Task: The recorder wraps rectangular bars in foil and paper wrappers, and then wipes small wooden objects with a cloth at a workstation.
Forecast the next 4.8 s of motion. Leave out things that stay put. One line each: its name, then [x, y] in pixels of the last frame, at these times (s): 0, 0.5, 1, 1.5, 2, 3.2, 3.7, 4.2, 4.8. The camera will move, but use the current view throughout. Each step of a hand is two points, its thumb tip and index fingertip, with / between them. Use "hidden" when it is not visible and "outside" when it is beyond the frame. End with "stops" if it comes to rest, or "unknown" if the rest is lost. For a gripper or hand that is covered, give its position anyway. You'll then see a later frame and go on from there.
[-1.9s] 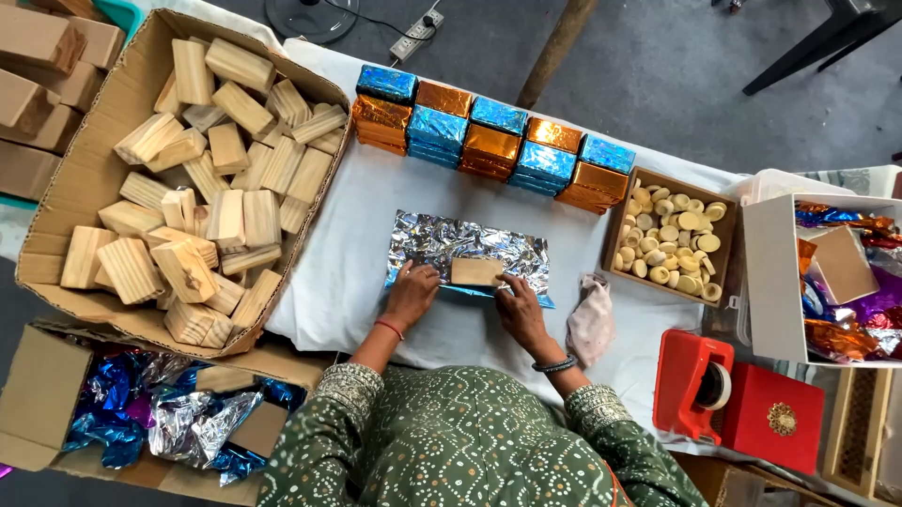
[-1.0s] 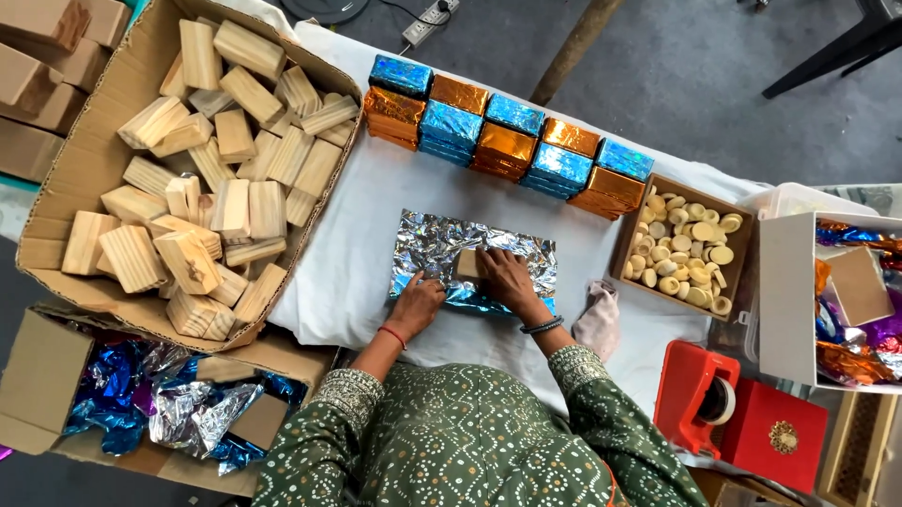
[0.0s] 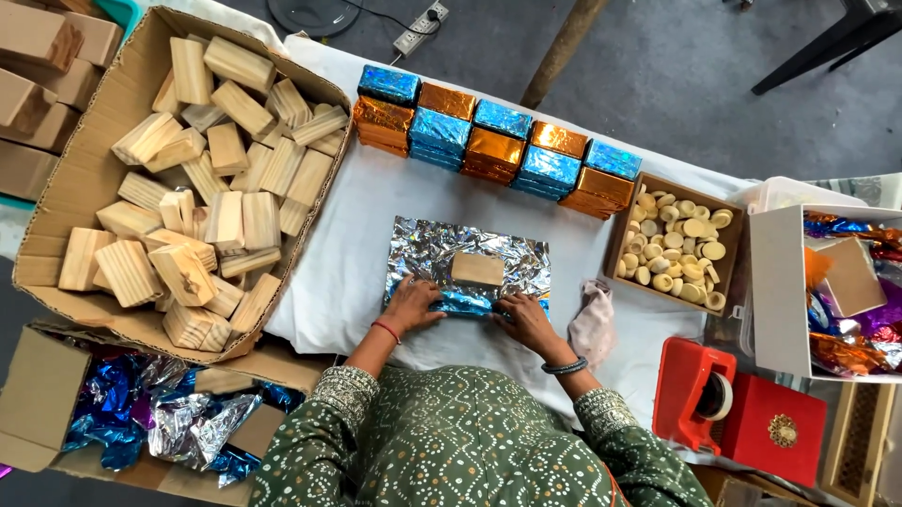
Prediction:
left hand: [443, 317]/[441, 298] [445, 314]/[440, 284] [435, 296]/[434, 285] [439, 298]/[454, 281] [457, 323]/[467, 295] [459, 322]/[470, 293] [455, 319]/[465, 286] [450, 296]/[458, 291] [451, 279]/[452, 270]
right hand: [492, 316]/[496, 309] [495, 310]/[497, 302] [499, 301]/[503, 298] [499, 296]/[505, 292] [505, 298]/[509, 285] [483, 320]/[484, 289] [496, 315]/[484, 294] [502, 300]/[491, 288] [499, 286]/[498, 282]

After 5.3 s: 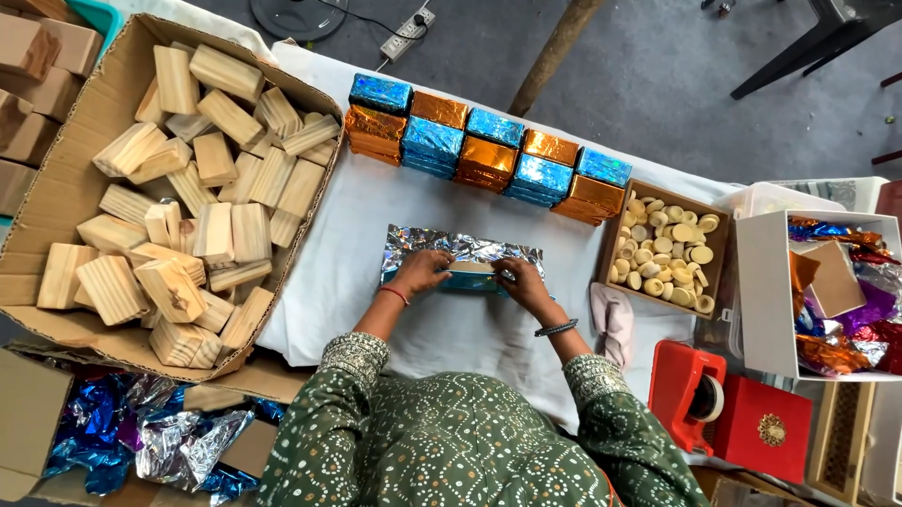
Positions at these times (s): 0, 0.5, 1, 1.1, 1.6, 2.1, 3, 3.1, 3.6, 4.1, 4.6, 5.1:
left hand: [451, 276]/[449, 269] [441, 279]/[437, 265] [406, 237]/[399, 239] [412, 244]/[411, 241] [473, 306]/[475, 273] [471, 306]/[475, 275] [448, 294]/[447, 256] [430, 290]/[426, 252] [470, 311]/[472, 277] [471, 307]/[470, 270] [476, 312]/[471, 271] [477, 312]/[475, 271]
right hand: [495, 276]/[493, 267] [494, 272]/[494, 265] [495, 272]/[495, 265] [496, 272]/[495, 265] [496, 276]/[496, 268] [546, 293]/[549, 291] [473, 309]/[482, 274] [472, 309]/[481, 273] [472, 307]/[480, 271] [482, 306]/[495, 272] [504, 262]/[504, 242] [482, 256]/[487, 247]

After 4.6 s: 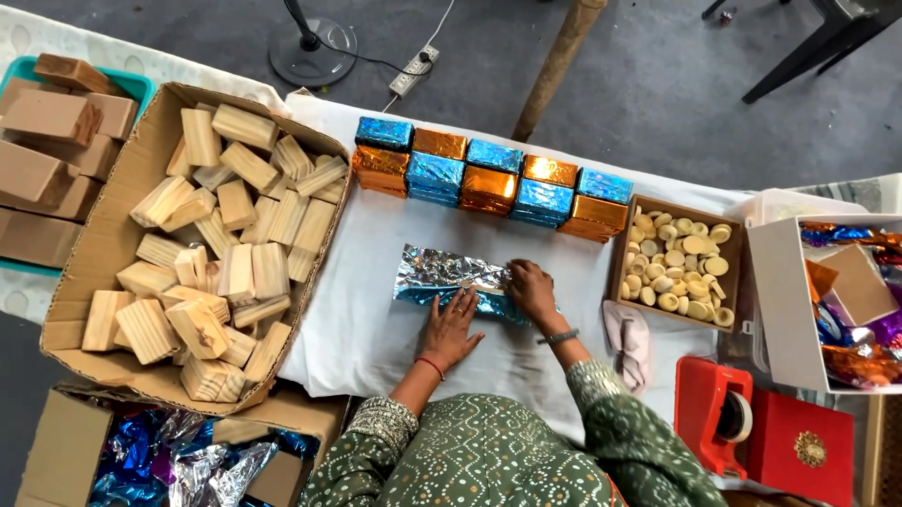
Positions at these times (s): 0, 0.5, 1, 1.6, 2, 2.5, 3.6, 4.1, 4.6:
left hand: [484, 334]/[476, 293] [485, 334]/[480, 293] [484, 336]/[480, 294] [481, 336]/[477, 293] [479, 334]/[477, 292] [460, 288]/[462, 269] [466, 313]/[470, 291] [464, 300]/[469, 291] [464, 301]/[470, 292]
right hand: [509, 283]/[507, 263] [488, 278]/[492, 269] [488, 274]/[493, 267] [489, 292]/[489, 291] [491, 306]/[483, 294] [483, 313]/[478, 296] [483, 311]/[477, 295] [511, 313]/[513, 295] [535, 316]/[530, 307]

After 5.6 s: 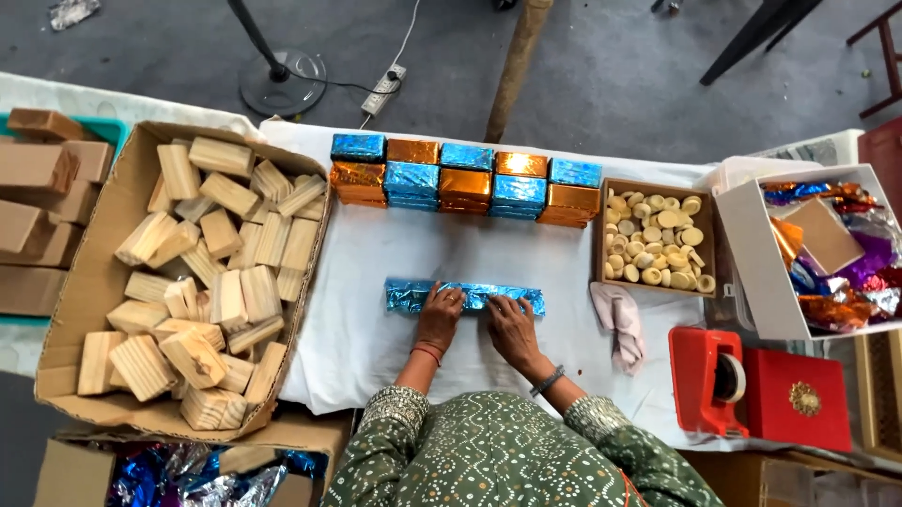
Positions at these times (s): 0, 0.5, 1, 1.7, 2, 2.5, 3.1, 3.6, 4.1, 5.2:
strip of clear tape: hidden hidden hidden hidden hidden [731, 409] [713, 431] [600, 365] [493, 303] hidden
right hand: [491, 324]/[487, 299] [526, 356]/[528, 349] [722, 411]/[727, 410] [724, 413]/[727, 409] [724, 406]/[728, 405] [737, 417]/[739, 419] [719, 438]/[719, 437] [705, 456]/[707, 457] [496, 303]/[498, 303] [479, 297]/[494, 304]

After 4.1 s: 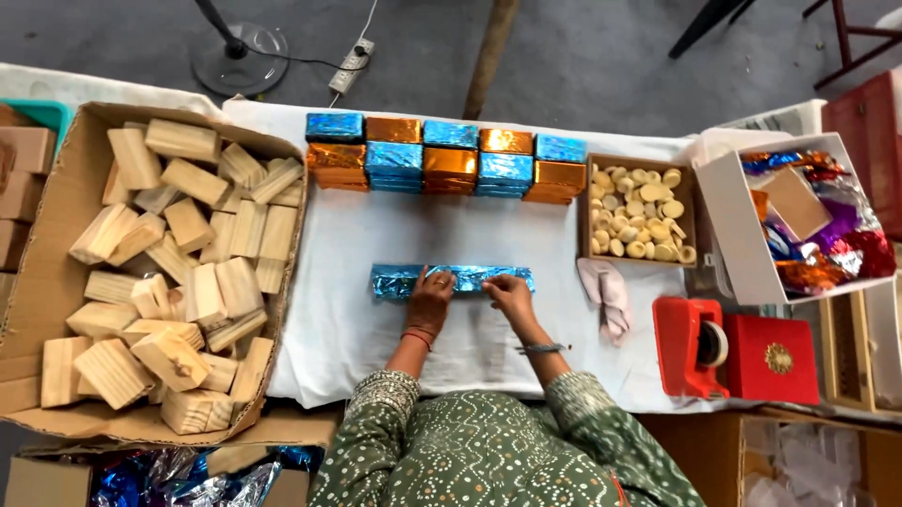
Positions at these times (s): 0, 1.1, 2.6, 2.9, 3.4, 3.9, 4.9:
left hand: [451, 289]/[454, 276] [450, 287]/[452, 278] [401, 304]/[368, 284] [426, 310]/[430, 276] [403, 282]/[403, 267] [470, 300]/[471, 269] [485, 315]/[490, 276]
right hand: [484, 283]/[485, 282] [465, 277]/[480, 283] [446, 300]/[435, 279] [448, 303]/[437, 279] [449, 301]/[437, 278] [508, 287]/[506, 267] [506, 302]/[500, 286]

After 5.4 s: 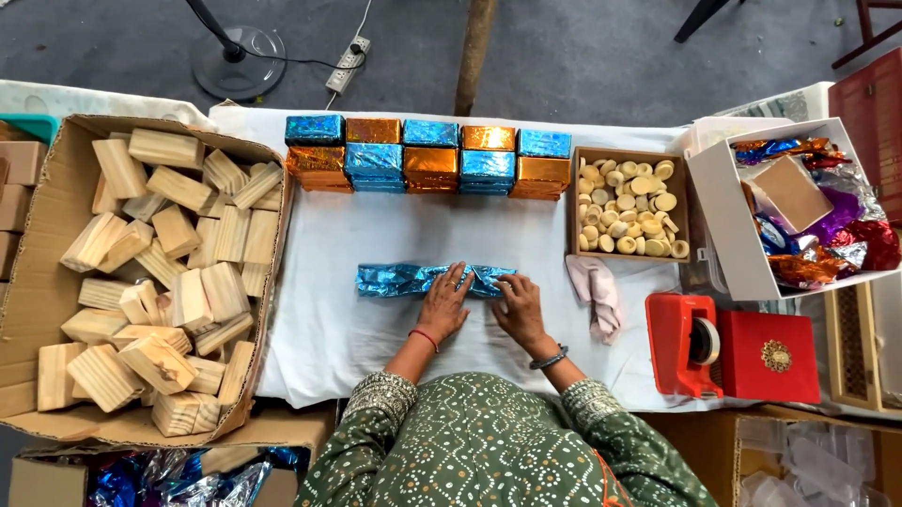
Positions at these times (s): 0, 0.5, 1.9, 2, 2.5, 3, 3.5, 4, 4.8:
left hand: [469, 310]/[471, 271] [470, 309]/[476, 267] [462, 300]/[469, 268] [466, 307]/[468, 269] [458, 297]/[471, 268] [457, 296]/[469, 270] [456, 296]/[468, 269] [465, 290]/[467, 273] [463, 291]/[468, 275]
right hand: [497, 302]/[496, 285] [478, 289]/[479, 282] [481, 290]/[475, 268] [479, 289]/[474, 274] [483, 292]/[477, 275] [479, 276]/[482, 264] [505, 285]/[505, 273] [479, 291]/[482, 282] [496, 299]/[496, 289]

